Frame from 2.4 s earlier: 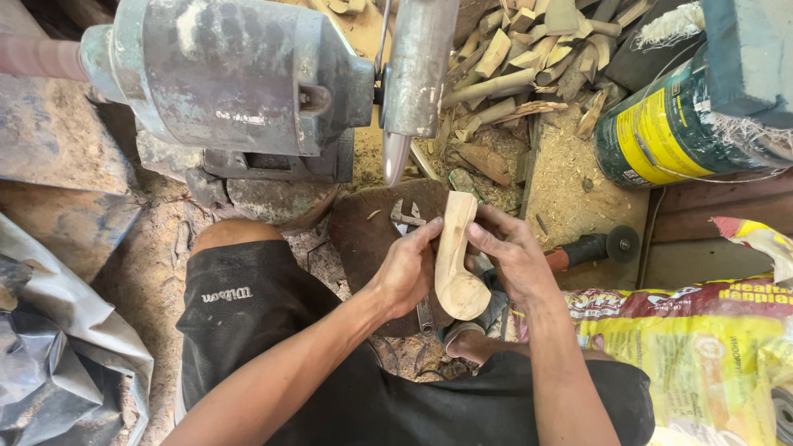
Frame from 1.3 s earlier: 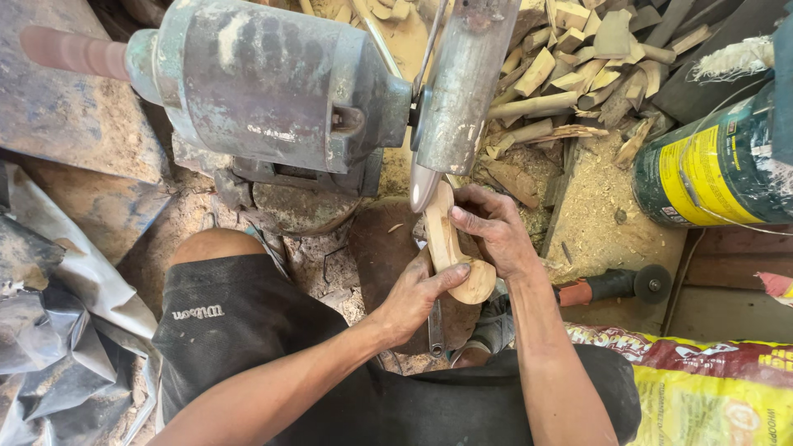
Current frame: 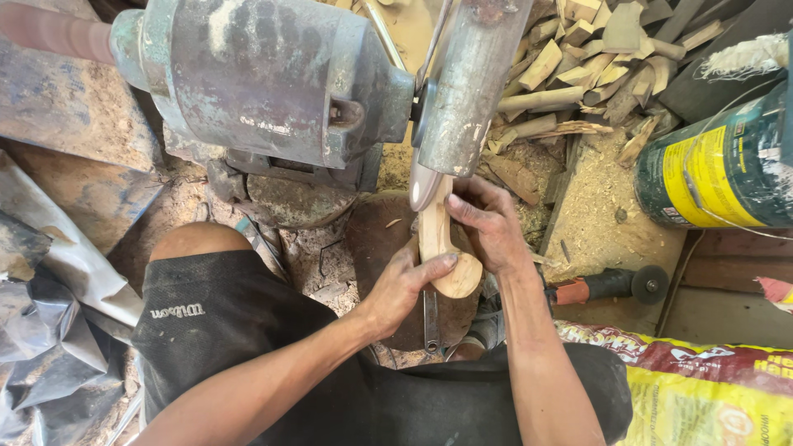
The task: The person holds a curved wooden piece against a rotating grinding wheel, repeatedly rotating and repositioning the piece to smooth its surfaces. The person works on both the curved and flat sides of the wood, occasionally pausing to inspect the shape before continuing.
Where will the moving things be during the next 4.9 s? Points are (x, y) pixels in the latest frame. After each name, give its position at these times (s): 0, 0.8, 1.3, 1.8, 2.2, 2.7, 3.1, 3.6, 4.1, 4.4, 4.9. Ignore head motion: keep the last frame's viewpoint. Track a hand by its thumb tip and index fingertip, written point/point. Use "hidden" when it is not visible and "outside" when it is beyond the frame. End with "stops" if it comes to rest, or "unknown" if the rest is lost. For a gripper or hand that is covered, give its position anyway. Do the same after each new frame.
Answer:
curved pale wooden handle: (439, 244) (440, 232) (440, 225) (440, 248) (434, 240) (441, 224) (456, 222) (465, 249) (487, 254) (468, 250) (437, 303)
left hand: (452, 257)/(453, 232) (457, 255)/(466, 241) (456, 244)/(464, 229) (458, 287)/(463, 266) (451, 273)/(457, 252) (459, 252)/(458, 226) (449, 281)/(459, 242) (437, 286)/(466, 290) (464, 301)/(459, 257) (431, 270)/(417, 235) (422, 266)/(428, 256)
right hand: (451, 201)/(441, 184) (455, 180)/(446, 165) (452, 175)/(445, 158) (461, 215)/(447, 197) (448, 200)/(433, 189) (464, 177)/(452, 163) (520, 192)/(486, 180) (528, 235)/(511, 211) (546, 245)/(536, 210) (517, 274)/(515, 245) (476, 298)/(458, 281)

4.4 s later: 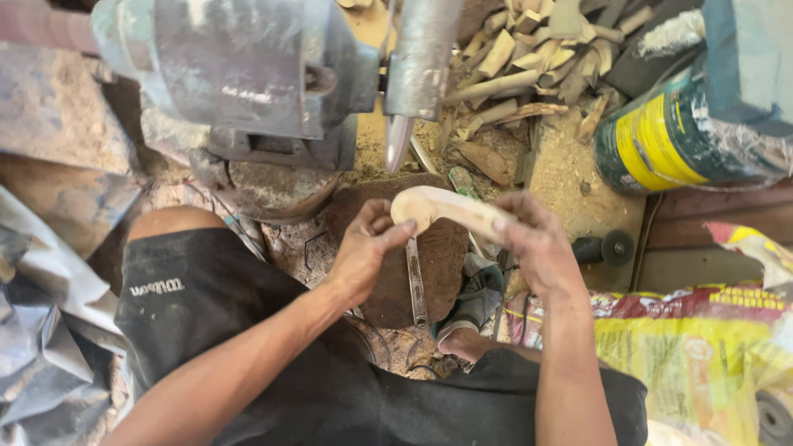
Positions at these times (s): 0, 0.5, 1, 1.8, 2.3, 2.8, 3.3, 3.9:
curved pale wooden handle: (449, 207) (423, 261) (421, 261) (452, 259) (456, 243) (431, 235) (420, 236) (420, 228)
left hand: (416, 225)/(401, 201) (407, 225)/(412, 219) (409, 221)/(404, 212) (400, 223)/(410, 245) (432, 263)/(426, 243) (396, 212)/(397, 204) (419, 247)/(425, 218) (429, 247)/(427, 210)
right hand: (494, 223)/(491, 201) (458, 250)/(441, 241) (446, 246)/(430, 237) (441, 253)/(433, 233) (485, 216)/(447, 212) (469, 237)/(477, 224) (439, 255)/(437, 255) (433, 229)/(449, 190)

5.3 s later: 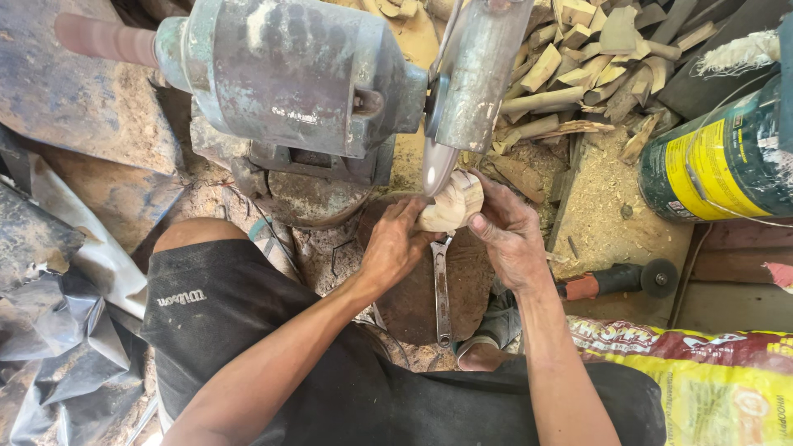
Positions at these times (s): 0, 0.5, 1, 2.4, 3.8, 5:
curved pale wooden handle: (452, 203) (450, 203) (450, 204) (455, 219) (447, 216) (444, 216)
left hand: (437, 234)/(431, 197) (446, 239)/(431, 207) (458, 243)/(435, 208) (466, 259)/(460, 246) (457, 246)/(459, 223) (451, 249)/(458, 222)
right hand: (471, 221)/(473, 175) (466, 213)/(464, 173) (468, 201)/(465, 170) (469, 201)/(470, 169) (461, 179)/(462, 146) (459, 172)/(463, 137)

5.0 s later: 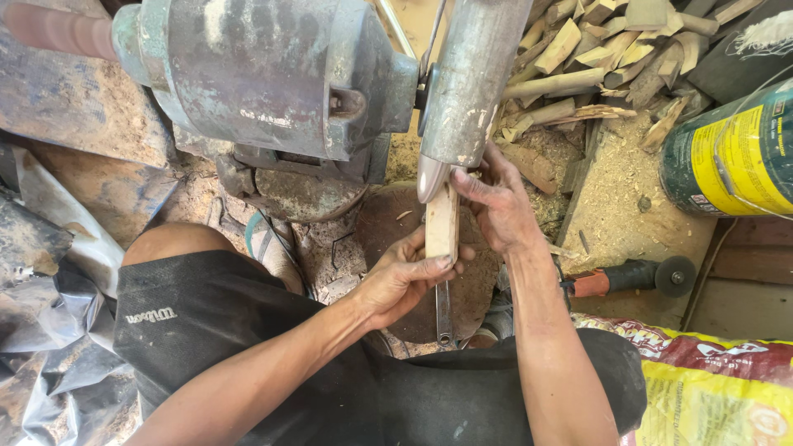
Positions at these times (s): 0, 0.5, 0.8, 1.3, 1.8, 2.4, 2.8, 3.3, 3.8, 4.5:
curved pale wooden handle: (441, 223) (442, 222) (439, 206) (461, 214) (436, 224) (448, 205) (451, 193) (455, 190) (456, 189) (444, 211)
left hand: (446, 262)/(456, 228) (451, 264)/(459, 244) (447, 247)/(453, 232) (463, 282)/(462, 247) (445, 272)/(451, 251) (452, 234)/(464, 222) (452, 209)/(463, 200) (458, 196)/(467, 191) (459, 201)/(469, 194) (447, 253)/(457, 243)
right hand: (457, 178)/(463, 134) (457, 176)/(459, 136) (457, 164)/(461, 125) (497, 164)/(478, 137) (461, 156)/(446, 152) (457, 136)/(455, 140) (459, 123)/(458, 126) (478, 104)/(469, 106) (480, 105)/(467, 107) (458, 139)/(451, 131)

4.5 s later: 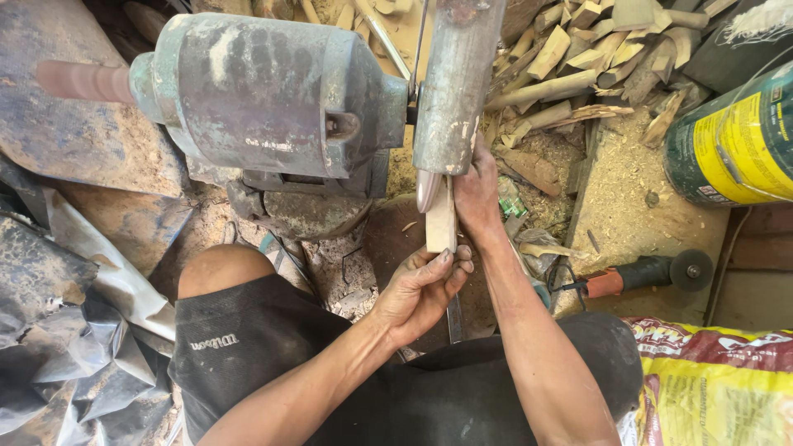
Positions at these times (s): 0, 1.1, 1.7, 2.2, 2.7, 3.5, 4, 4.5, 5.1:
curved pale wooden handle: (441, 217) (447, 201) (486, 233) (445, 293) (454, 245) (441, 236) stops
left hand: (445, 257)/(455, 247) (454, 223)/(461, 210) (448, 264)/(448, 237) (443, 243)/(450, 243) (458, 310)/(441, 258) (451, 292)/(447, 256) stops
right hand: (450, 147)/(443, 139) (454, 129)/(454, 129) (532, 206)/(515, 188) (447, 294)/(450, 229) (467, 238)/(474, 193) (449, 221)/(446, 177) stops

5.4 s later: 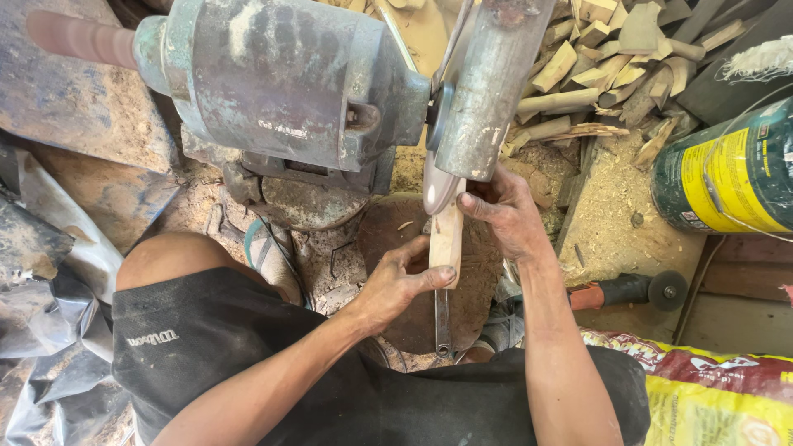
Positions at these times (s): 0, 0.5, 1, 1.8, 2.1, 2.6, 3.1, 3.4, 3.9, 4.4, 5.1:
curved pale wooden handle: (446, 234) (445, 237) (444, 235) (450, 233) (463, 239) (443, 251) (448, 235) (449, 227) (450, 219) (453, 217) (446, 232)
left hand: (452, 276)/(442, 241) (450, 284)/(448, 249) (450, 285)/(442, 251) (456, 268)/(448, 239) (462, 303)/(444, 261) (456, 308)/(447, 257) (462, 281)/(452, 242) (460, 267)/(449, 235) (458, 248)/(450, 223) (457, 243)/(451, 218) (454, 281)/(445, 254)
right hand: (462, 205)/(460, 164) (457, 213)/(455, 168) (454, 213)/(451, 171) (466, 195)/(466, 160) (489, 213)/(478, 179) (460, 189)/(449, 177) (468, 171)/(455, 172) (470, 162)/(454, 164) (461, 153)/(458, 148) (462, 149)/(455, 144) (461, 169)/(456, 148)

